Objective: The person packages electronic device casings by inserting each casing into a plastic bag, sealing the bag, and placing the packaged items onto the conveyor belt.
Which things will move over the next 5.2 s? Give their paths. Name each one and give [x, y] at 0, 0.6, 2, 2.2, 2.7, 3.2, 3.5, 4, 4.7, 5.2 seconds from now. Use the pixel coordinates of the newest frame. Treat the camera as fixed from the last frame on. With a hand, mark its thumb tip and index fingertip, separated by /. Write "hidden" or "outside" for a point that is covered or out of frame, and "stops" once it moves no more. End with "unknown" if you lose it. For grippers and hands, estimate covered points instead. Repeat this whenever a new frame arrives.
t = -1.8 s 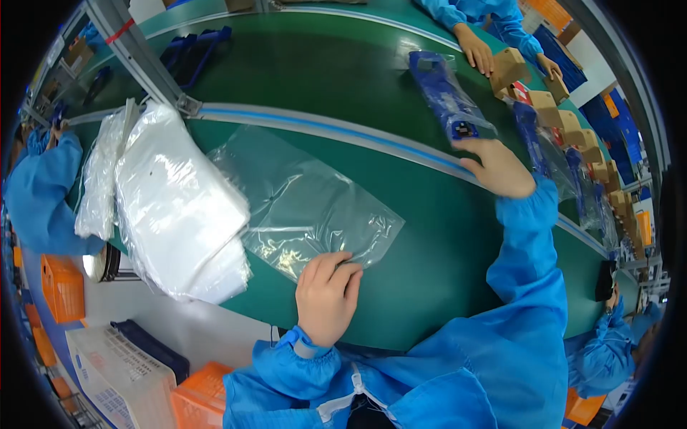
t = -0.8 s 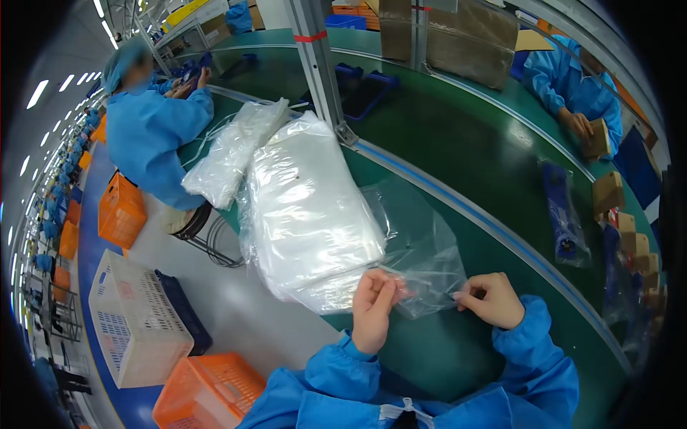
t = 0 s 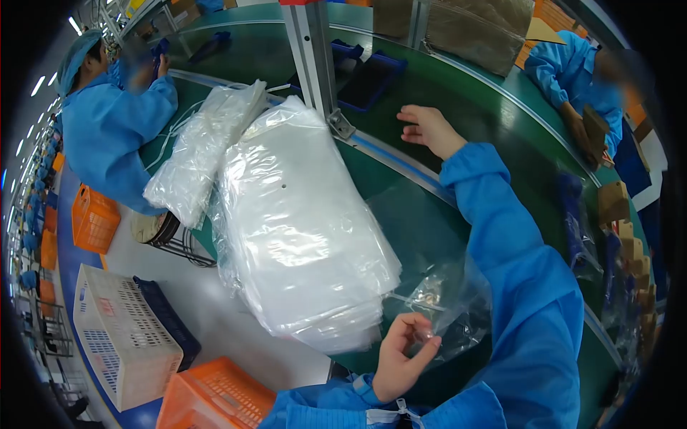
blue device casing: [371, 82] [383, 87] [511, 370] [511, 356] [488, 301] [547, 189] [549, 197] [560, 211] stops
clear plastic bag: [435, 273] [425, 283] [459, 300] [466, 302] [497, 310] [549, 195] [552, 196] [561, 215] stops
clear plastic bag: hidden hidden hidden hidden hidden [329, 247] [317, 231] [318, 226] [312, 232] [315, 215]
left hand: [437, 341]/[427, 324] [436, 339]/[427, 324] [461, 330]/[470, 290] [493, 346]/[508, 311] [510, 405]/[542, 383] [359, 315]/[361, 296] [327, 302]/[326, 292] [322, 296]/[322, 292] [317, 275]/[313, 271] [305, 259]/[306, 255]
right hand: [402, 107]/[400, 110] [383, 95]/[392, 96] [529, 404]/[530, 391] [513, 394]/[507, 388] [491, 351]/[491, 331] [549, 219]/[552, 204] [547, 250]/[552, 234] [509, 282]/[514, 279] [369, 294]/[335, 278] [391, 246]/[386, 237]

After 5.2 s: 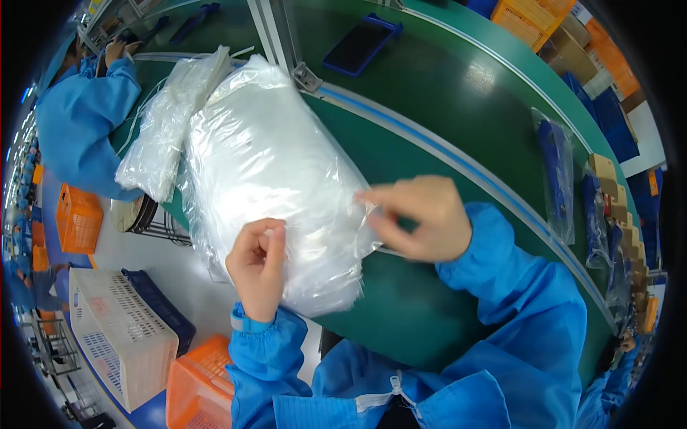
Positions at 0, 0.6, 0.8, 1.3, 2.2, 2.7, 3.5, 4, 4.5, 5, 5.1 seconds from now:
blue device casing: [361, 44] [363, 45] [385, 49] [428, 116] [409, 315] [415, 217] [513, 132] [514, 139] stops
clear plastic bag: [284, 177] [280, 161] [278, 170] [285, 194] [315, 271] [452, 257] [513, 134] [517, 142] stops
clear plastic bag: hidden hidden hidden hidden hidden hidden [257, 172] [264, 167] [287, 165] stops
left hand: [280, 230]/[281, 226] [289, 232]/[288, 227] [291, 232]/[292, 223] [290, 215]/[291, 201] [357, 276]/[363, 242] [451, 351]/[471, 313] [309, 242]/[295, 208] [299, 209]/[300, 202] [274, 206]/[272, 196] [266, 203]/[267, 188] [264, 202]/[266, 189]
right hand: [378, 209]/[371, 199] [354, 58]/[380, 59] [392, 49]/[395, 44] [520, 150]/[492, 131] [429, 320]/[411, 318] [411, 256]/[400, 239] [497, 184]/[503, 175] [362, 260]/[382, 259] [358, 251]/[377, 250] [355, 245]/[375, 245] [355, 244]/[376, 244]

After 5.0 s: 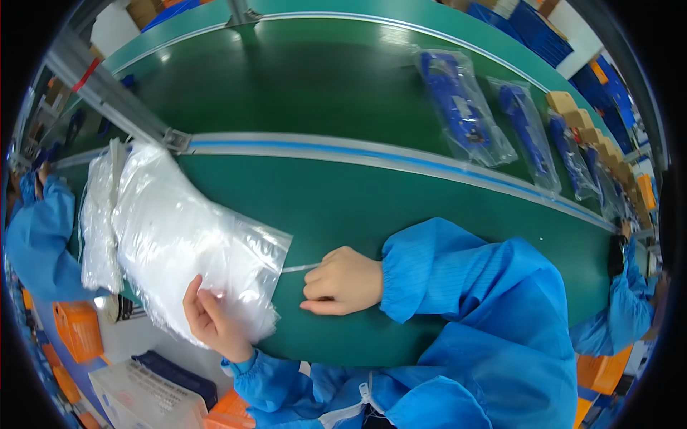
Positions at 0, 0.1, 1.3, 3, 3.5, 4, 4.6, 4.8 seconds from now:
left hand: [200, 293]/[197, 276] [199, 292]/[197, 276] [215, 278]/[206, 269] [212, 271]/[206, 264] stops

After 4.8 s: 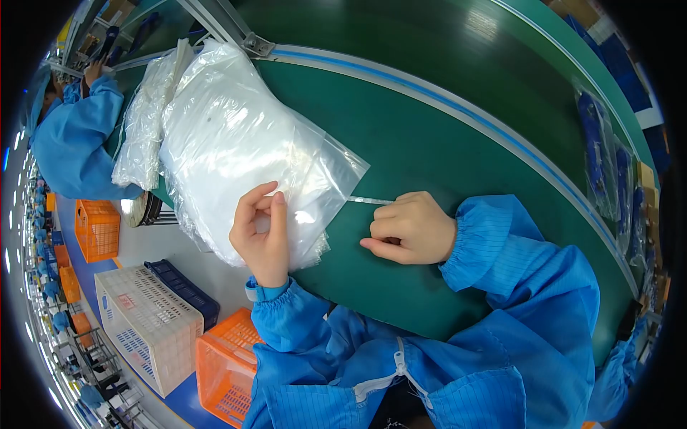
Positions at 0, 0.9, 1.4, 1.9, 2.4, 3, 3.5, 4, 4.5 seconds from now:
blue device casing: hidden [192, 16] [192, 16] [192, 16] [210, 10] outside [382, 5] [340, 303] [314, 292]
clear plastic bag: [270, 154] [221, 149] [213, 144] [217, 137] [223, 138] [215, 142] [241, 161] [274, 181] [238, 202]
left hand: [277, 196]/[273, 186] [255, 196]/[259, 186] [247, 205]/[245, 198] [264, 199]/[245, 195] [277, 208]/[253, 197] [274, 197]/[243, 178] [273, 204]/[258, 176] [236, 200]/[247, 172] [240, 206]/[230, 156]
right hand: [370, 244]/[393, 242] [314, 198]/[292, 193] [275, 53]/[265, 38] [232, 8]/[232, 15] [237, 9]/[236, 12] outside [496, 28]/[471, 9] [520, 242]/[507, 212] [412, 281]/[390, 291]

